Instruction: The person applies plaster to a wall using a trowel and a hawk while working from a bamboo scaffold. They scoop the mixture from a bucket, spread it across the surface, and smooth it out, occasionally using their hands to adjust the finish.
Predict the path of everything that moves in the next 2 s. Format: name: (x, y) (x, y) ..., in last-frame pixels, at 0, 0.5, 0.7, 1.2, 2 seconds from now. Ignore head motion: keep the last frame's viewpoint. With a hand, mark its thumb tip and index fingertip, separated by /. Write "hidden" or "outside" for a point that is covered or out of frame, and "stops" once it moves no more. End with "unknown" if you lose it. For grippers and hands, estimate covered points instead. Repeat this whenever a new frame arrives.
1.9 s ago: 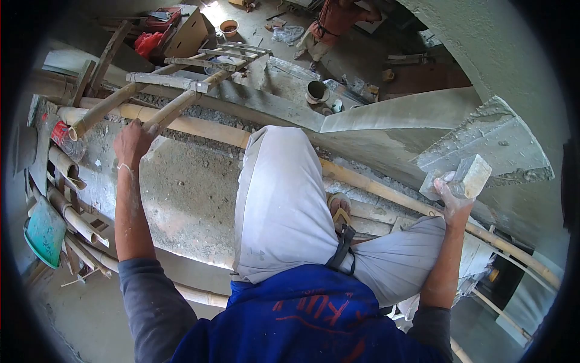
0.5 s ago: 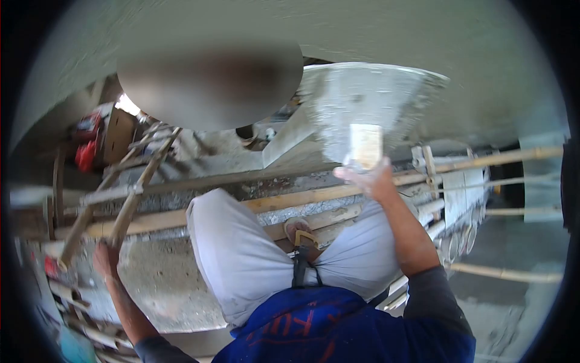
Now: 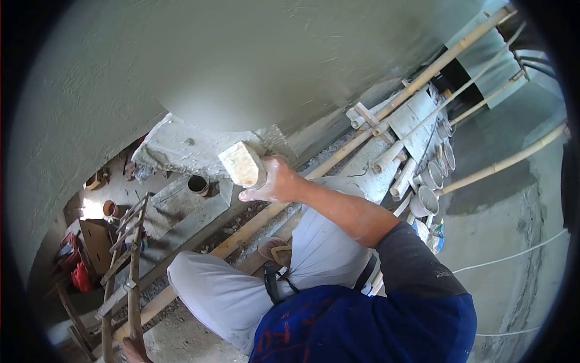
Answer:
large plastering float with wooden handle: (222, 152) (247, 123) (240, 127) (238, 131) (221, 147)
right hand: (245, 197)/(241, 171) (247, 192)/(254, 177) (245, 191)/(250, 179) stops

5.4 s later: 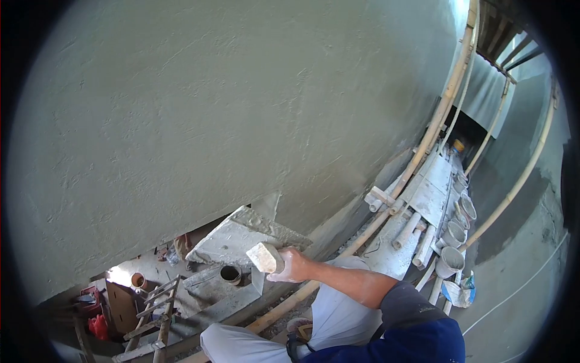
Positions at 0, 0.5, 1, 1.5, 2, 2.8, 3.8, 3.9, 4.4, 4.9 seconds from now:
large plastering float with wooden handle: hidden (254, 239) (267, 221) (269, 222) (264, 219) (263, 221) (368, 177) (367, 184) (347, 184) (365, 172)

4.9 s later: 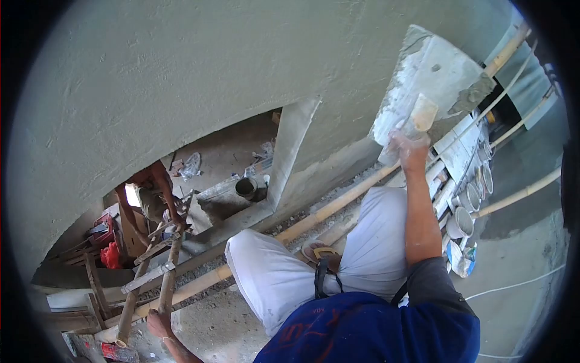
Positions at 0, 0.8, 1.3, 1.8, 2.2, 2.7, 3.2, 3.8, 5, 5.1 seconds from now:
large plastering float with wooden handle: (428, 93) (490, 104) (455, 88) (425, 80) (408, 81) (404, 82) (414, 84) (437, 66) stops
left hand: (161, 307)/(157, 315) (166, 309)/(157, 313) (168, 298)/(153, 295) (302, 165)/(281, 155) (330, 108)/(314, 118) (324, 108)/(313, 121) (324, 119)/(298, 112) (327, 119)/(312, 107) (321, 132)/(307, 120) (324, 133)/(308, 122)
right hand: (395, 133)/(399, 129) (454, 119)/(460, 116) (459, 78)/(456, 73) (431, 77)/(427, 69) (423, 80)/(415, 72) (421, 78)/(415, 69) (430, 78)/(424, 72) (436, 79)/(430, 70) (429, 74)/(426, 71) (430, 74)/(428, 72)

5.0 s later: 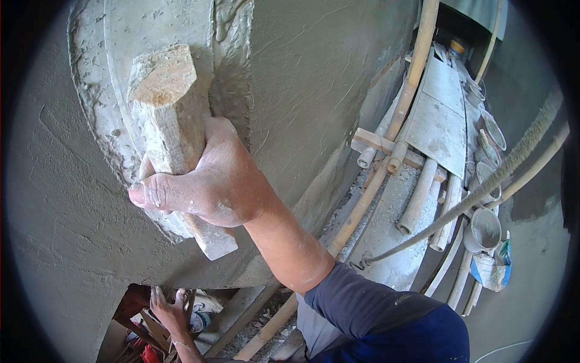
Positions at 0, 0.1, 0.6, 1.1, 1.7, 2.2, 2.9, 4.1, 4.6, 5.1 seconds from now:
large plastering float with wooden handle: (163, 100) (164, 101) (177, 87) (187, 175) (208, 187) (198, 197) (197, 203) (192, 200) (184, 188) (141, 212)
left hand: (181, 293)/(157, 289) (184, 293)/(161, 288) (198, 295)/(176, 290) (206, 299)/(180, 293) (215, 301)/(187, 290) (219, 302)/(192, 289) (225, 306)/(199, 289) (229, 316)/(228, 312) (226, 314)/(223, 312) (214, 312)/(203, 303)
right hand: (143, 192)/(147, 174) (140, 191)/(146, 179) (153, 182)/(158, 168) (210, 144)/(196, 139) (239, 103)/(231, 104) (224, 95)/(214, 102) (200, 115)/(194, 127) (182, 121)/(168, 118) (200, 132)/(196, 143) (183, 265)/(160, 226)

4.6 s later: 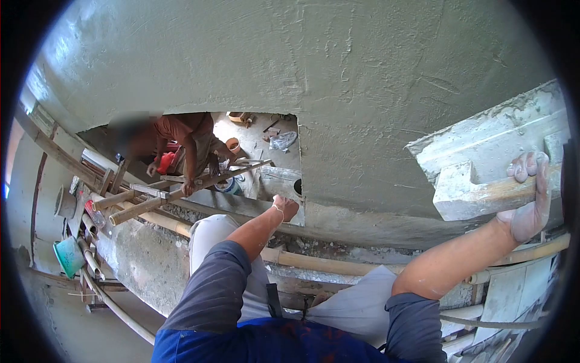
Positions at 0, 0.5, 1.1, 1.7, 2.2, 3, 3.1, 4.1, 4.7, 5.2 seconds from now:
large plastering float with wooden handle: (494, 156) (441, 111) (340, 85) (510, 122) (358, 206) (361, 186) (365, 179) (426, 197) (394, 216) (469, 166)
left hand: (289, 216)/(289, 212) (326, 215)/(320, 198) (343, 154)/(311, 102) (499, 181)/(491, 124) (349, 227)/(341, 218) (362, 205)/(359, 193) (367, 199)/(366, 188) (213, 178)/(218, 160) (134, 223)/(136, 218) (224, 178)/(229, 167)
right hand: (544, 169)/(536, 166) (410, 174)/(438, 136) (312, 144)/(320, 129) (476, 169)/(487, 155) (358, 225)/(359, 220) (361, 205)/(363, 198) (366, 202)/(369, 194) (409, 228)/(417, 216) (393, 225)/(394, 215) (471, 193)/(475, 179)

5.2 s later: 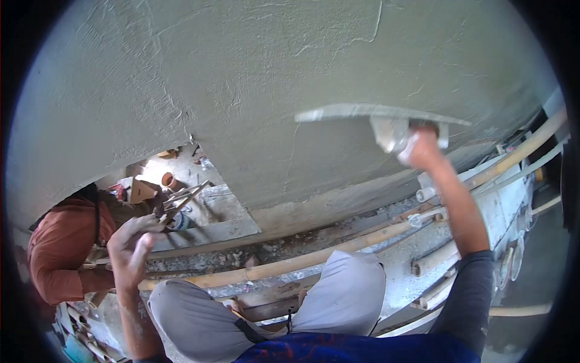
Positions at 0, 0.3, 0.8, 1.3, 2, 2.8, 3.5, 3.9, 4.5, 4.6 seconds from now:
large plastering float with wooden handle: (390, 122) hidden (256, 92) (360, 69) (214, 19) outside (228, 43) hidden hidden hidden
left hand: (149, 235)/(151, 222) (237, 254)/(238, 234) (235, 264)/(234, 241) (236, 249)/(236, 226) (243, 261)/(246, 237) (243, 261)/(243, 235) (239, 263)/(241, 235) (243, 269)/(247, 241) (243, 266)/(244, 236) (243, 265)/(244, 234)
right hand: (401, 147)/(400, 132) (485, 37)/(487, 24) (251, 174)/(250, 160) (324, 153)/(325, 143) (267, 79)/(269, 49) (292, 20)/(300, 17) (270, 117)/(280, 91) outside unknown

